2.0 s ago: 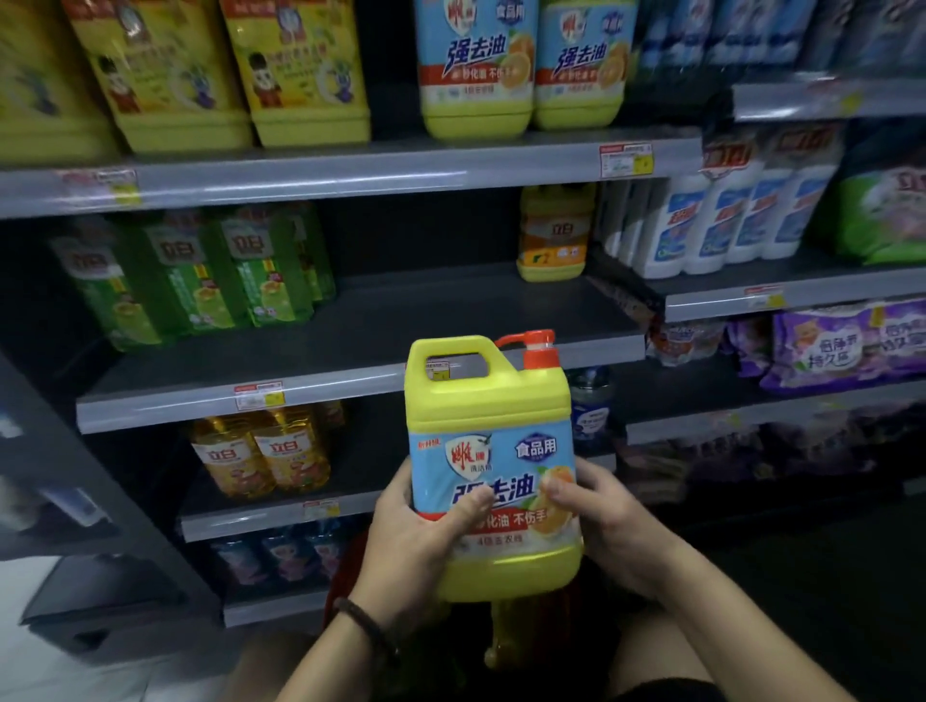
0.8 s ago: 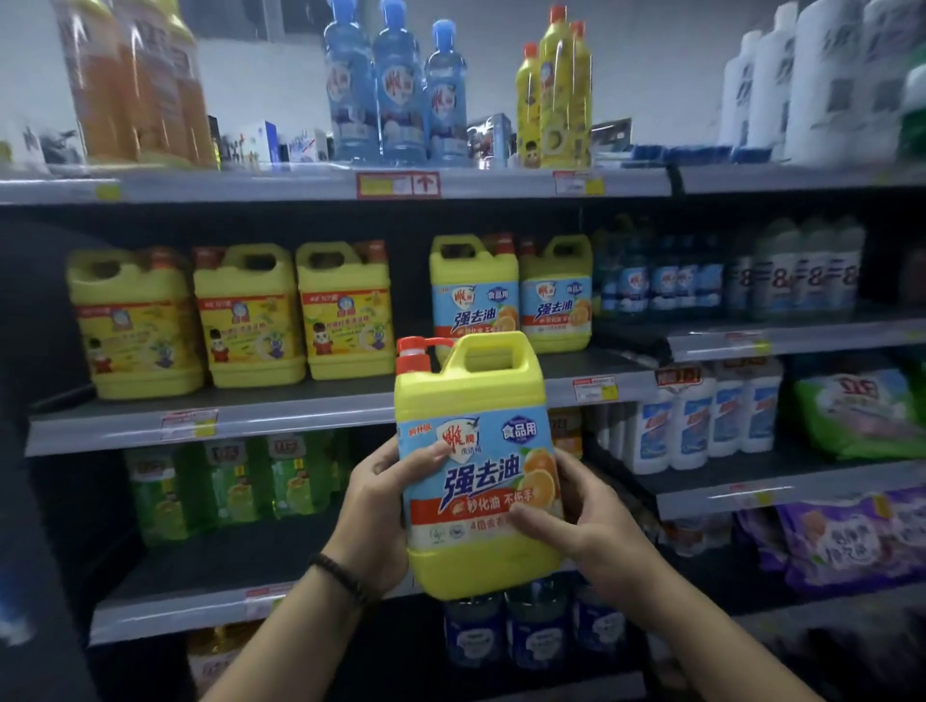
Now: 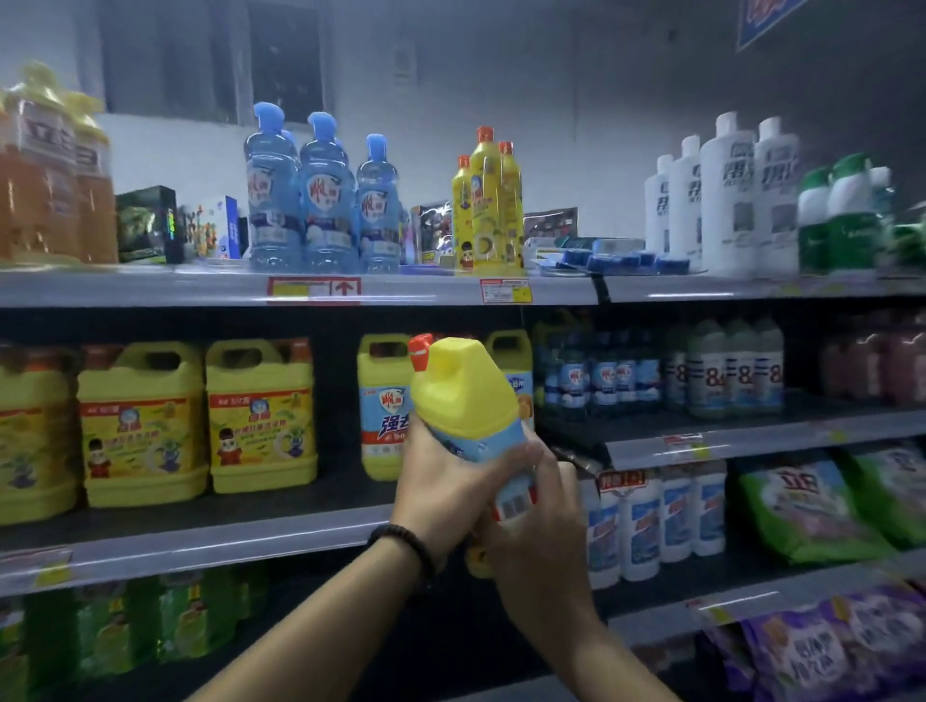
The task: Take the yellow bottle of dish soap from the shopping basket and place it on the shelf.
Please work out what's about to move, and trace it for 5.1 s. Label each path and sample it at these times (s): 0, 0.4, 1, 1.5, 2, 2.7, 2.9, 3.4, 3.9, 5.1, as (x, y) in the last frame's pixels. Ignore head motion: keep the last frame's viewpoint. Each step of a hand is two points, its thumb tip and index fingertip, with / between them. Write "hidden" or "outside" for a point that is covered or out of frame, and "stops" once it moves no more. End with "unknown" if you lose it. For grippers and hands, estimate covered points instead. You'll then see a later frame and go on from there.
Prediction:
yellow dish soap jug with blue label: (475, 427) (486, 428) (512, 405) (506, 401) (513, 387) stops
left hand: (540, 450)/(474, 409) (505, 395)/(489, 403) (511, 382)/(509, 394) (502, 428)/(489, 413) outside outside outside outside outside outside
right hand: (479, 482)/(509, 434) (474, 485)/(516, 387) (473, 432)/(564, 357) (498, 441)/(553, 380) (479, 674)/(478, 671) outside outside outside outside outside

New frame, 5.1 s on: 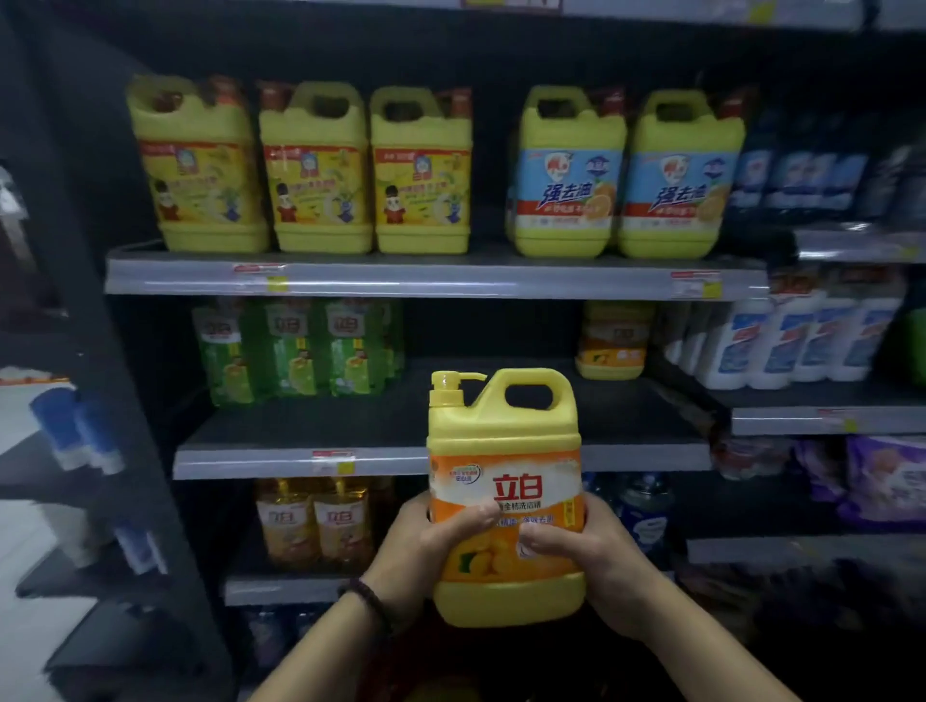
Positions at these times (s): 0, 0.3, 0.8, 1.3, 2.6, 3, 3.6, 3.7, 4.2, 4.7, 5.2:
yellow dish soap jug with orange label: (505, 502) (600, 489) (616, 454) (623, 397) (546, 352) (546, 363) stops
yellow dish soap jug with orange label: outside outside outside outside outside outside outside outside (435, 701) outside outside
left hand: (495, 507)/(490, 481) (606, 474)/(584, 461) (617, 450)/(607, 440) (627, 412)/(600, 379) (534, 375)/(524, 345) (517, 399)/(514, 377) outside outside outside outside outside/(410, 681)
right hand: (518, 532)/(513, 488) (611, 516)/(609, 481) (627, 475)/(629, 445) (615, 416)/(646, 400) (558, 428)/(562, 378) (573, 443)/(577, 419) (540, 687)/(537, 692) outside outside outside outside

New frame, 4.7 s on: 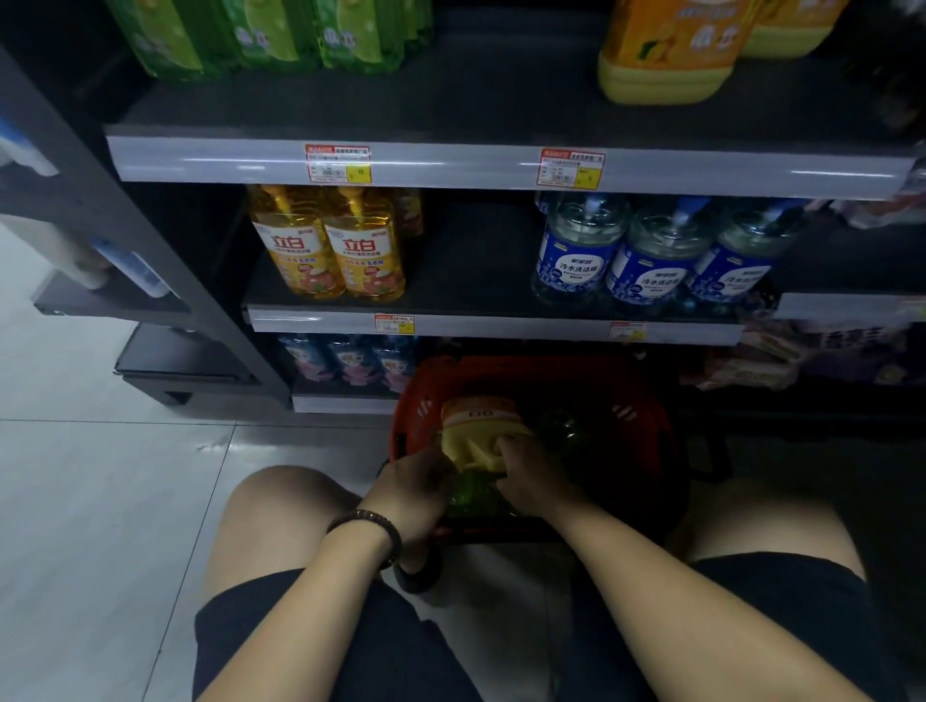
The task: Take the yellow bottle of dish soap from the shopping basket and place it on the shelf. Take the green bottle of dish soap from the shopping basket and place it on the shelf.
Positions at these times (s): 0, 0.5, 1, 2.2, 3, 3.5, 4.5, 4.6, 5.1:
yellow dish soap jug with orange label: (483, 434) (533, 461) (692, 430) outside outside outside (851, 73) stops
green dish soap pump bottle: (564, 441) (564, 441) (564, 441) (564, 441) (564, 441) (564, 441) (564, 441) (556, 442) (543, 438)
left hand: (453, 473)/(457, 465) (505, 509)/(454, 414) (657, 501)/(569, 344) (923, 89)/(873, 27) (840, 46)/outside (787, 92)/(805, 52) (491, 465)/(494, 455) (502, 471)/(497, 456) (516, 451)/(515, 438)
right hand: (507, 482)/(501, 464) (544, 451)/(565, 459) (695, 364)/(725, 380) outside (879, 79)/outside (893, 104)/outside (561, 488)/(567, 482) (560, 474)/(579, 442) (528, 470)/(537, 407)

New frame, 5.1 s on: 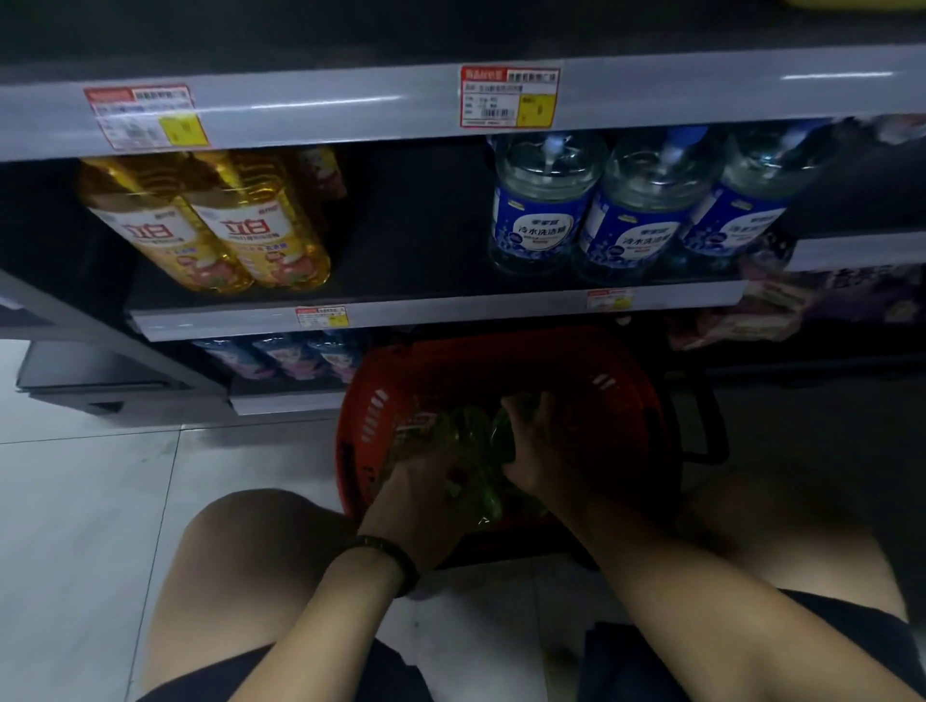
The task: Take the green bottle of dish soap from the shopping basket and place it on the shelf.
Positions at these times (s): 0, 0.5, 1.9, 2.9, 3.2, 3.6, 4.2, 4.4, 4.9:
green dish soap pump bottle: (514, 437) (522, 428) (374, 493) (165, 312) (28, 241) outside outside outside outside
left hand: (474, 479)/(474, 460) (475, 468)/(475, 461) (332, 528)/(314, 419) (198, 373)/outside (41, 278)/outside outside outside outside outside
right hand: (501, 471)/(507, 397) (511, 454)/(531, 398) (320, 500)/(350, 412) outside/(50, 254) outside outside outside outside outside

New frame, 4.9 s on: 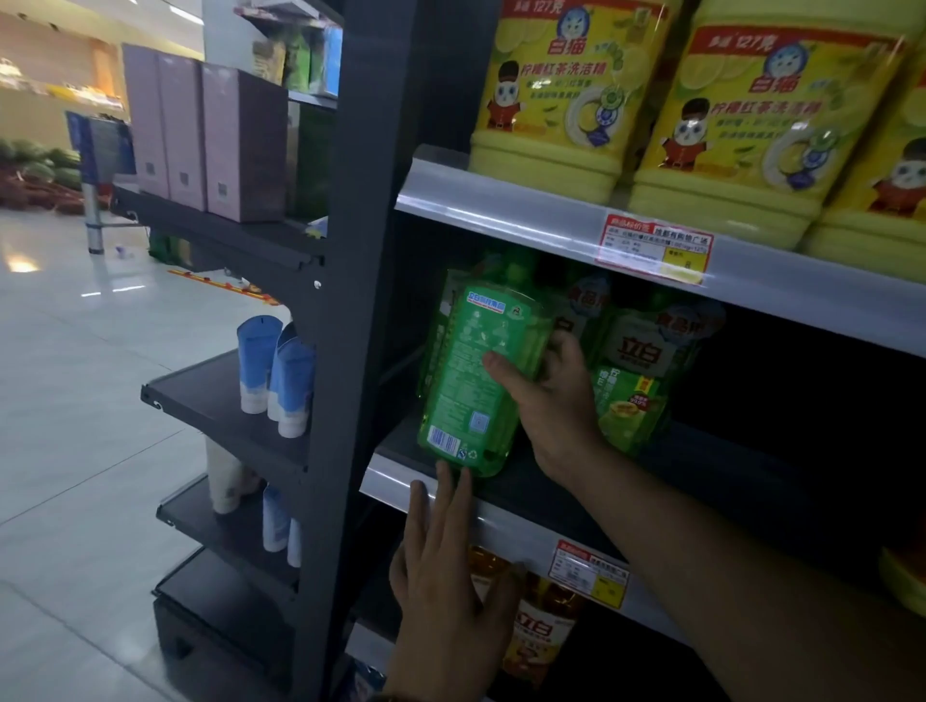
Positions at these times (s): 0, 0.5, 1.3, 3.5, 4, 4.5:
left hand: (519, 556)/(471, 459) (511, 561)/(489, 480) outside unknown
right hand: (485, 365)/(523, 344) (497, 431)/(529, 393) outside outside outside outside

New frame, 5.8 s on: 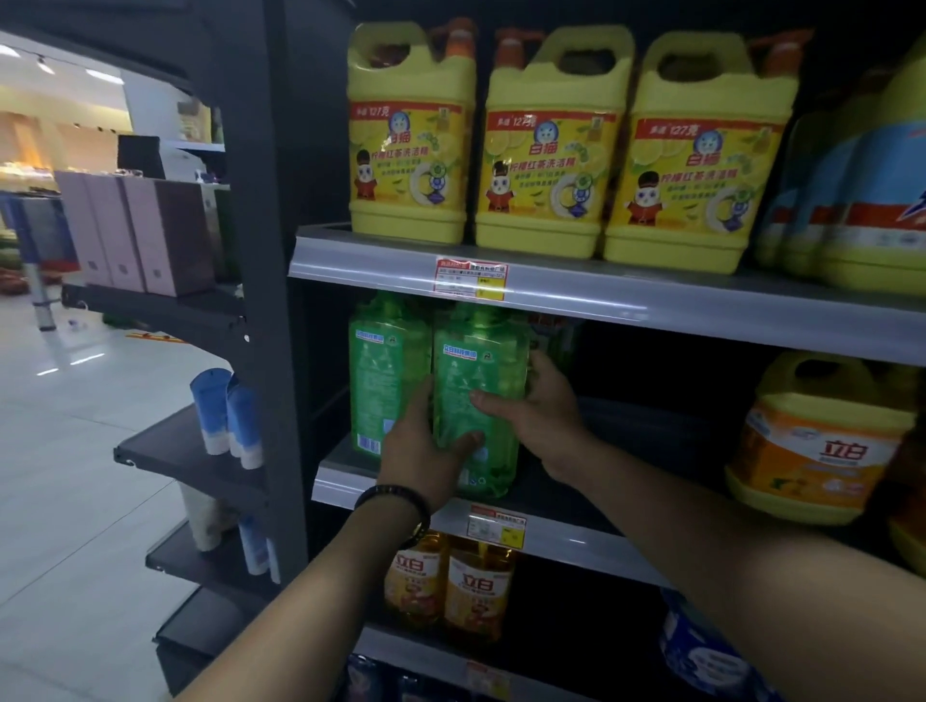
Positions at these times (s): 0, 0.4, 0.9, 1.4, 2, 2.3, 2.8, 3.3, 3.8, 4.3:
left hand: (481, 433)/(429, 374) (467, 461)/(436, 405) (517, 587)/(527, 565) outside outside unknown
right hand: (465, 395)/(496, 363) (472, 406)/(494, 367) (587, 508)/(585, 503) outside unknown

